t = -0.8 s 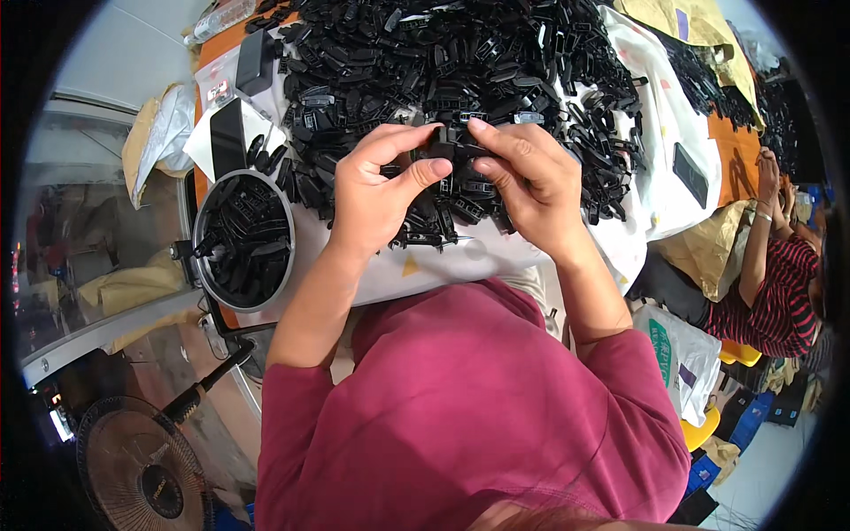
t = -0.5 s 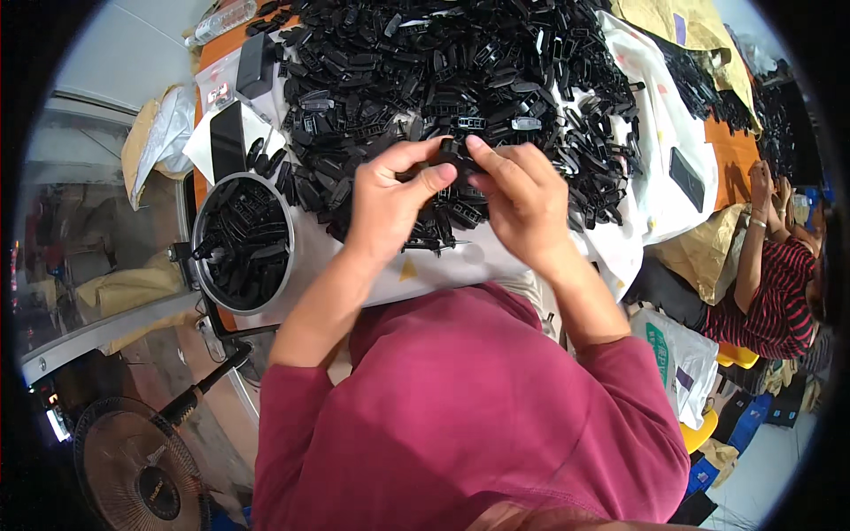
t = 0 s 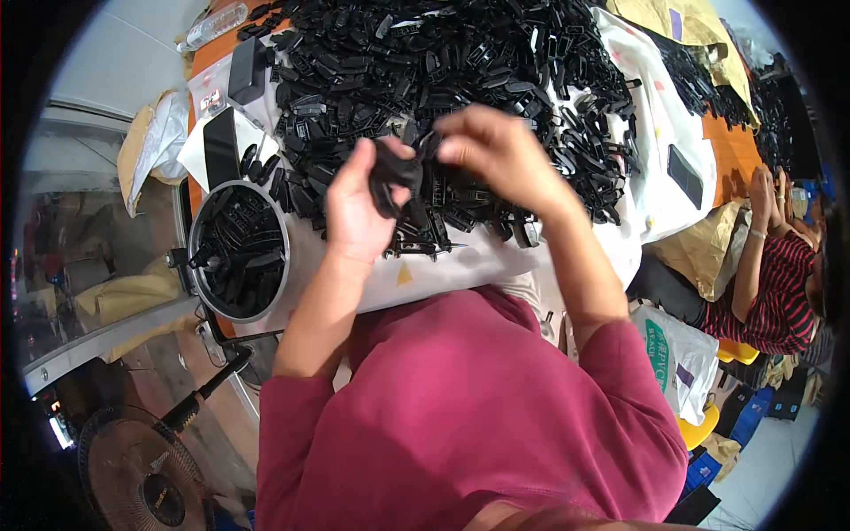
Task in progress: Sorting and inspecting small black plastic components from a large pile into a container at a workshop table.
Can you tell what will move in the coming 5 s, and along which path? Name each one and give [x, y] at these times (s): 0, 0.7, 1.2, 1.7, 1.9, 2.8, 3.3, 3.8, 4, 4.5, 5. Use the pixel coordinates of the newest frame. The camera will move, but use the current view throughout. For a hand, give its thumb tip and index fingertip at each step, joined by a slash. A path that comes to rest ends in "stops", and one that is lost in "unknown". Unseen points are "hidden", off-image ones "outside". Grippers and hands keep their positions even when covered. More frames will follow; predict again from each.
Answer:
black plastic component: [398, 169] hidden hidden hidden hidden [407, 205] hidden hidden hidden hidden hidden
black plastic shell: hidden hidden [438, 149] [450, 153] [460, 150] [423, 151] hidden hidden hidden hidden hidden
black plastic shell: hidden hidden hidden hidden hidden hidden hidden hidden [446, 82] [455, 100] [464, 130]
black plastic insert: hidden hidden hidden hidden hidden hidden hidden [484, 72] [488, 66] [476, 97] hidden
left hand: [362, 144]/[385, 144] [425, 179]/[412, 170] [426, 163]/[424, 132] [439, 159]/[443, 130] [447, 168]/[447, 139] [396, 142]/[417, 136] [421, 84]/[412, 70] [430, 83]/[426, 77] [435, 80]/[437, 74] [461, 116]/[456, 94] [463, 146]/[452, 114]
right hand: [449, 138]/[451, 115] [481, 85]/[489, 85] [478, 164]/[478, 139] [498, 177]/[499, 141] [497, 175]/[496, 140] [436, 167]/[440, 142] [502, 60]/[497, 53] [487, 68]/[495, 50] [490, 75]/[498, 50] [478, 111]/[476, 85] [500, 148]/[484, 120]

